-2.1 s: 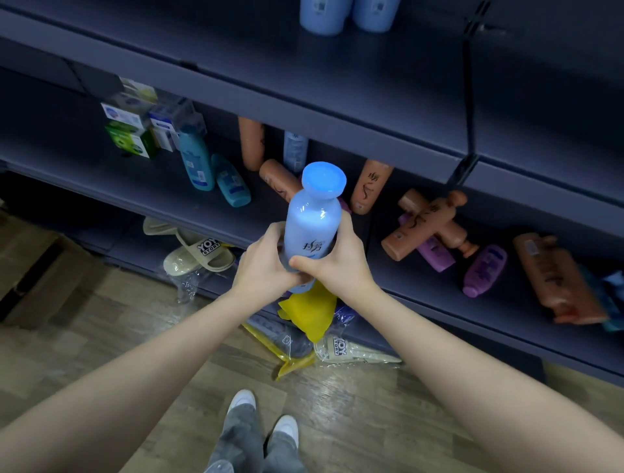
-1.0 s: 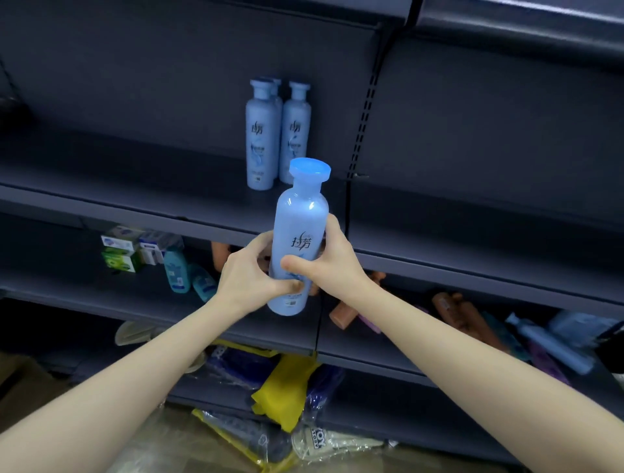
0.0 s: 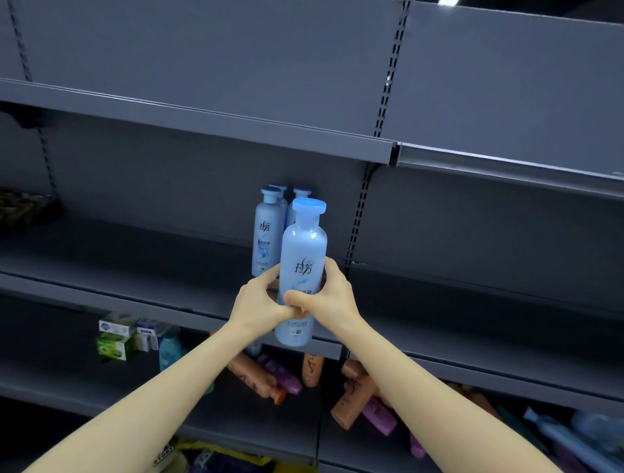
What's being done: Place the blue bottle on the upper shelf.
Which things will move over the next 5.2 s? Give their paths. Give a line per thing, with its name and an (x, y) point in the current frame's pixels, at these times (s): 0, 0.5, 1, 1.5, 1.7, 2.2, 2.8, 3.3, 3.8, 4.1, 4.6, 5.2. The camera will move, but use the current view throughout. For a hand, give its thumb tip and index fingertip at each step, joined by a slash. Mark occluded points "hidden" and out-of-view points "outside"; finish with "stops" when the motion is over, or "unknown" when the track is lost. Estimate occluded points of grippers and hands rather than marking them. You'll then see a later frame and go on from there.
light blue shampoo bottle: (301, 274) (294, 250) (296, 248) (298, 248) (297, 247) (297, 247) (296, 239) stops
left hand: (306, 313)/(307, 274) (297, 282)/(294, 251) (297, 276)/(295, 250) (298, 275)/(297, 245) (297, 273)/(296, 243) (269, 258)/(255, 230) (272, 265)/(264, 229) (271, 265)/(264, 231) (266, 267)/(256, 242) (266, 279)/(255, 253) (283, 321)/(273, 289) (254, 411)/(238, 370)
right hand: (288, 296)/(304, 261) (281, 268)/(298, 248) (284, 263)/(302, 244) (286, 262)/(302, 245) (285, 261)/(302, 244) (281, 275)/(301, 253) (282, 266)/(298, 248) (281, 266)/(298, 247) (283, 278)/(302, 254) (282, 289)/(297, 267) (290, 335)/(307, 304) (270, 423)/(286, 376)

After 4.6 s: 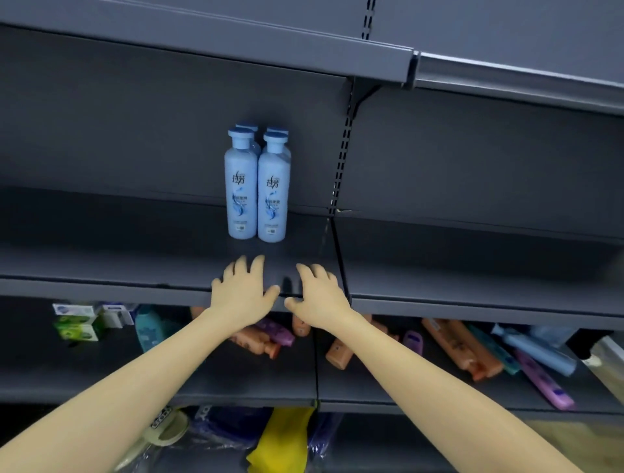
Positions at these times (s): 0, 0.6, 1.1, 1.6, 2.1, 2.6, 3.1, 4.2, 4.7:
left hand: (276, 283)/(259, 250) (260, 380)/(235, 341) (208, 423)/(184, 383) (218, 452)/(204, 407) (299, 459)/(291, 409) (411, 472)/(395, 420) outside/(496, 427) (576, 398)/(561, 366) (594, 388)/(581, 360)
right hand: (286, 296)/(299, 261) (279, 389)/(288, 339) (243, 427)/(254, 375) (256, 460)/(272, 412) outside/(356, 436) outside/(460, 450) outside/(565, 458) (609, 417)/(619, 401) outside

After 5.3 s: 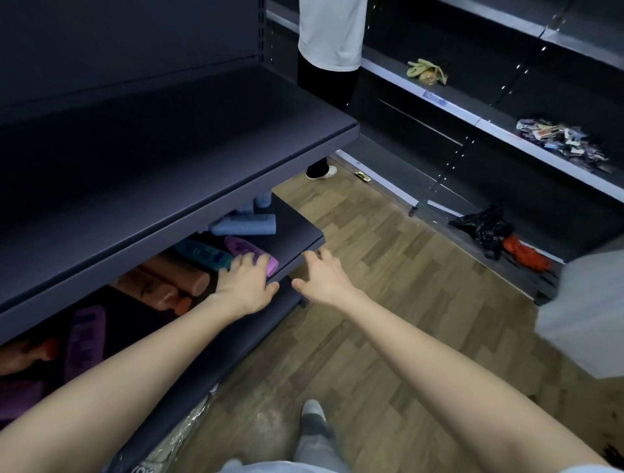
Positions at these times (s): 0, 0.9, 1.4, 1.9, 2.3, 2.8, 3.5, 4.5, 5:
pink shampoo bottle: (250, 252) (250, 252) (250, 252) (250, 252) (249, 256) (235, 258) (156, 278) (150, 276) (150, 276)
left hand: (277, 280)/(266, 251) (310, 289)/(291, 271) (287, 295)/(270, 281) (265, 274)/(254, 268) (255, 266)/(241, 262) (243, 272)/(227, 264) (192, 277)/(168, 273) (247, 261)/(229, 249) (267, 250)/(251, 240)
right hand: (292, 278)/(304, 249) (318, 275)/(317, 256) (299, 289)/(296, 269) (275, 266)/(274, 254) (260, 263)/(265, 261) (251, 278)/(245, 269) (198, 271)/(178, 262) (258, 247)/(256, 244) (277, 238)/(278, 233)

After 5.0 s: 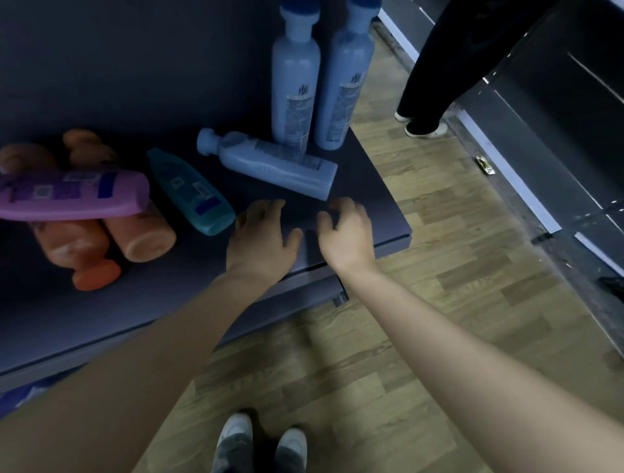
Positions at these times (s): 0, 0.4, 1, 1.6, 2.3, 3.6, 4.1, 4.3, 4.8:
light blue shampoo bottle: (271, 164) (269, 165) (258, 179) (269, 192) (279, 217) (332, 291) hidden hidden hidden
left hand: (297, 225)/(278, 195) (289, 208)/(273, 184) (281, 217)/(266, 200) (270, 215)/(261, 206) (274, 206)/(285, 200) (417, 432)/(305, 239) unknown
right hand: (323, 211)/(331, 201) (302, 203)/(316, 169) (301, 211)/(310, 165) (286, 227)/(300, 206) (334, 279)/(303, 263) (289, 387)/(336, 299) unknown

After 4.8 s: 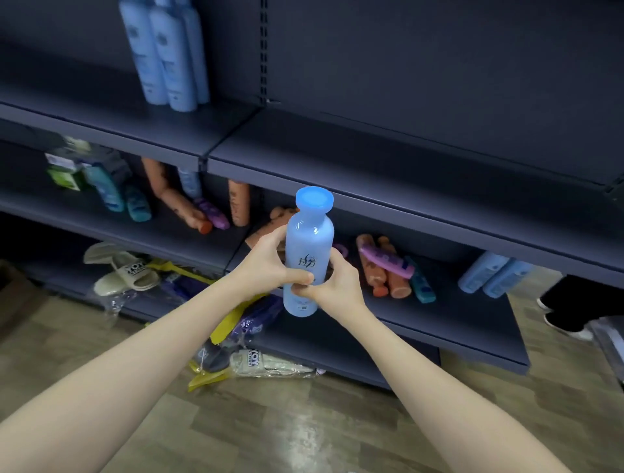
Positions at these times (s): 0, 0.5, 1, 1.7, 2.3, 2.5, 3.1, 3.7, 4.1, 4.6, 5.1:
light blue shampoo bottle: (307, 254) (194, 226) (153, 162) (140, 57) (133, 54) (130, 52) (137, 54) (139, 56) (145, 59) stops
left hand: (312, 281)/(312, 238) (207, 251)/(201, 209) (164, 181)/(153, 149) (149, 65)/(142, 41) (138, 64)/(134, 47) (134, 62)/(131, 42) (138, 66)/(139, 47) (132, 55)/(137, 45) (130, 56)/(149, 57) stops
right hand: (292, 287)/(307, 250) (188, 262)/(202, 227) (140, 196)/(161, 169) (129, 86)/(147, 73) (121, 76)/(141, 64) (121, 73)/(140, 63) (127, 76)/(145, 66) (127, 93)/(148, 78) (132, 95)/(147, 75) (133, 93)/(142, 70) (132, 92)/(150, 73)

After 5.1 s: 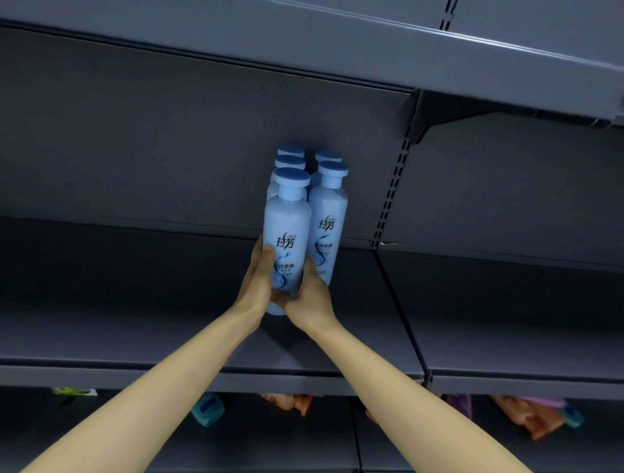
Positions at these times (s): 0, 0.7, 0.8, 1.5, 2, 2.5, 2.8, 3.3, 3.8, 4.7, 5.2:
left hand: (269, 245)/(279, 237) (251, 255)/(256, 242) (245, 257)/(245, 244) (274, 306)/(261, 285) (355, 381)/(327, 344) outside/(499, 469) outside outside outside outside outside
right hand: (268, 289)/(284, 256) (273, 297)/(287, 264) (274, 297)/(288, 267) (293, 315)/(304, 279) (393, 388)/(397, 345) outside outside outside outside outside outside

